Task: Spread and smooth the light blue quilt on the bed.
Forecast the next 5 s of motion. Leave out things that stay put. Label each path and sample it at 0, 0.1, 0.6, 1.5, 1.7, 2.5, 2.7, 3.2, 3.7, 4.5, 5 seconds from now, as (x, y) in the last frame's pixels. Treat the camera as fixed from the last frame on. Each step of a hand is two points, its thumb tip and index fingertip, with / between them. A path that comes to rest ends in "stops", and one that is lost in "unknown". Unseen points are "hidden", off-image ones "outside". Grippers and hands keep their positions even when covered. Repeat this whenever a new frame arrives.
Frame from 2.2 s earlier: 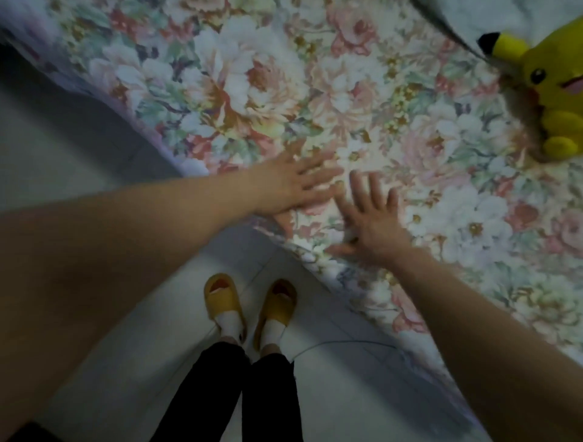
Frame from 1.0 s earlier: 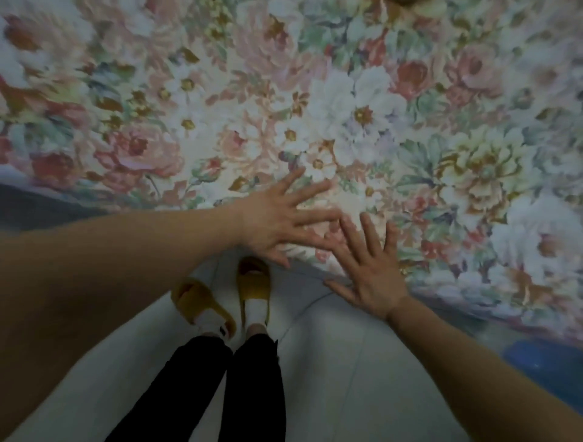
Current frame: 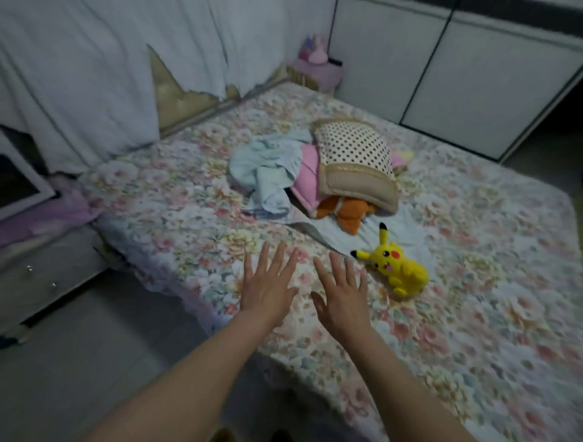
light blue quilt with hearts: (278, 182) (278, 182) (278, 182) (278, 182) (278, 182) (278, 182) (278, 182) (263, 156) (240, 147) (177, 150) (172, 135)
left hand: (298, 283)/(295, 246) (294, 275)/(296, 233) (221, 244)/(222, 189) (155, 116)/(164, 89) (163, 96)/(176, 82) (253, 155)/(271, 145) (263, 168)/(276, 161) (270, 140)/(277, 137) (220, 121)/(220, 123) (73, 105)/(82, 101) (80, 100)/(82, 103)
right hand: (312, 291)/(318, 257) (303, 285)/(305, 247) (263, 237)/(259, 190) (173, 124)/(174, 91) (178, 113)/(179, 84) (272, 163)/(282, 148) (282, 164)/(288, 150) (264, 156)/(264, 149) (233, 123)/(228, 111) (155, 109)/(155, 111) (139, 75)/(142, 77)

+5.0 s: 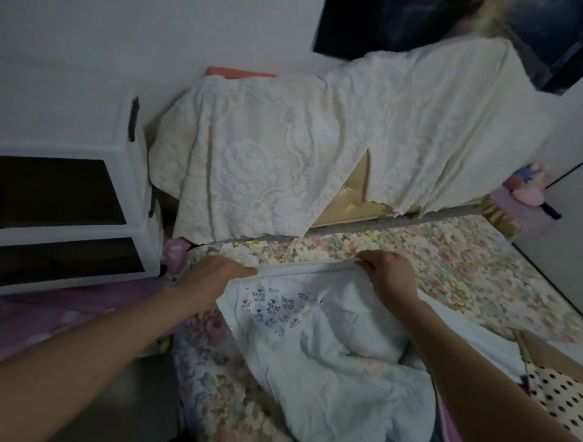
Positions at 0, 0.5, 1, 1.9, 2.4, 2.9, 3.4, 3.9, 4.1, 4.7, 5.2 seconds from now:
light blue quilt with hearts: (346, 355) (275, 283) (262, 288) (292, 288) (301, 295) (303, 282) (300, 279) (297, 277) (311, 273) (319, 281) (329, 284)
left hand: (260, 294)/(259, 290) (207, 240)/(205, 238) (207, 249)/(209, 248) (283, 264)/(283, 262) (297, 269)/(301, 256) (296, 265)/(297, 254) (285, 246)/(277, 243) (281, 244)/(285, 238) (309, 254)/(311, 251) (319, 255)/(322, 250) (324, 256)/(322, 244)
right hand: (359, 261)/(359, 260) (284, 225)/(287, 230) (269, 239)/(269, 242) (286, 255)/(286, 251) (325, 274)/(326, 270) (322, 236)/(322, 237) (319, 240)/(320, 240) (314, 238)/(315, 235) (324, 238)/(323, 231) (323, 249)/(324, 240) (328, 250)/(327, 243)

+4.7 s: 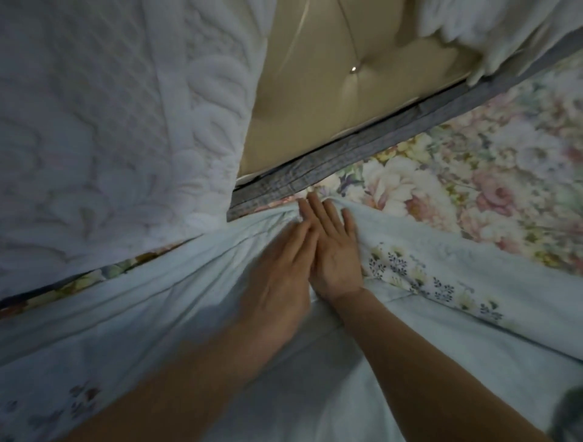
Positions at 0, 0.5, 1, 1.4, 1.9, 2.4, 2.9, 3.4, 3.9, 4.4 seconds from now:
light blue quilt with hearts: (310, 365) (339, 341) (403, 333) (386, 294) (399, 272) (412, 288) (440, 280) (423, 250) (449, 248) (377, 278)
left hand: (296, 265)/(304, 236) (316, 244)/(305, 208) (339, 244)/(331, 213) (332, 240)/(319, 204) (401, 187)/(416, 153) (414, 185)/(414, 160) (413, 190)/(416, 166) (409, 184)/(412, 155) (409, 182)/(403, 156) (339, 250)/(340, 214)
right hand: (307, 229)/(306, 199) (323, 226)/(317, 202) (482, 253)/(476, 241) (449, 133)/(442, 136) (427, 165)/(423, 162) (436, 162)/(437, 136) (574, 195)/(572, 199) (476, 128)/(487, 94) (440, 169)/(450, 149) (423, 181)/(432, 161)

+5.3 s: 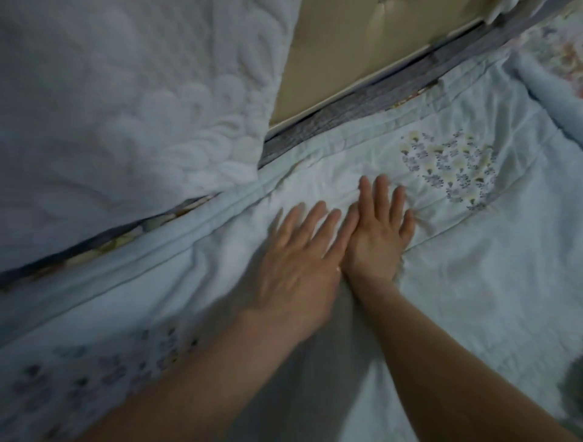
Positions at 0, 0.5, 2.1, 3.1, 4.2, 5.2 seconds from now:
light blue quilt with hearts: (346, 292) (267, 362) outside outside outside outside
left hand: (324, 267)/(340, 223) outside outside outside outside outside
right hand: (359, 209)/(369, 182) (150, 329)/(151, 273) outside outside outside outside

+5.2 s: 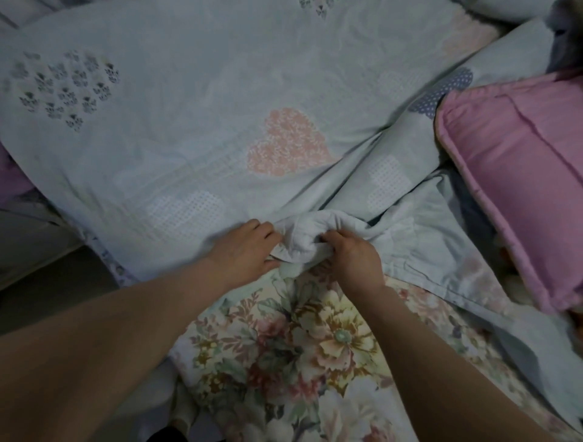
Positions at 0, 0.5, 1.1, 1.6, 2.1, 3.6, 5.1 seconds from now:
light blue quilt with hearts: (282, 164) (291, 186) (301, 213) (307, 210) (464, 45) stops

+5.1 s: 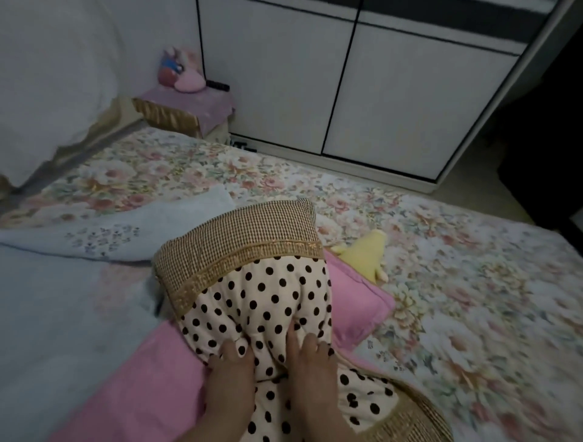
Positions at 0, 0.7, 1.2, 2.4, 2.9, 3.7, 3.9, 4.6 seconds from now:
polka dot pillow: (273, 328) outside outside outside stops
pink pillow: (173, 383) (173, 383) (173, 383) (173, 383) (253, 358) outside outside hidden
right hand: (302, 383)/(298, 333) outside unknown

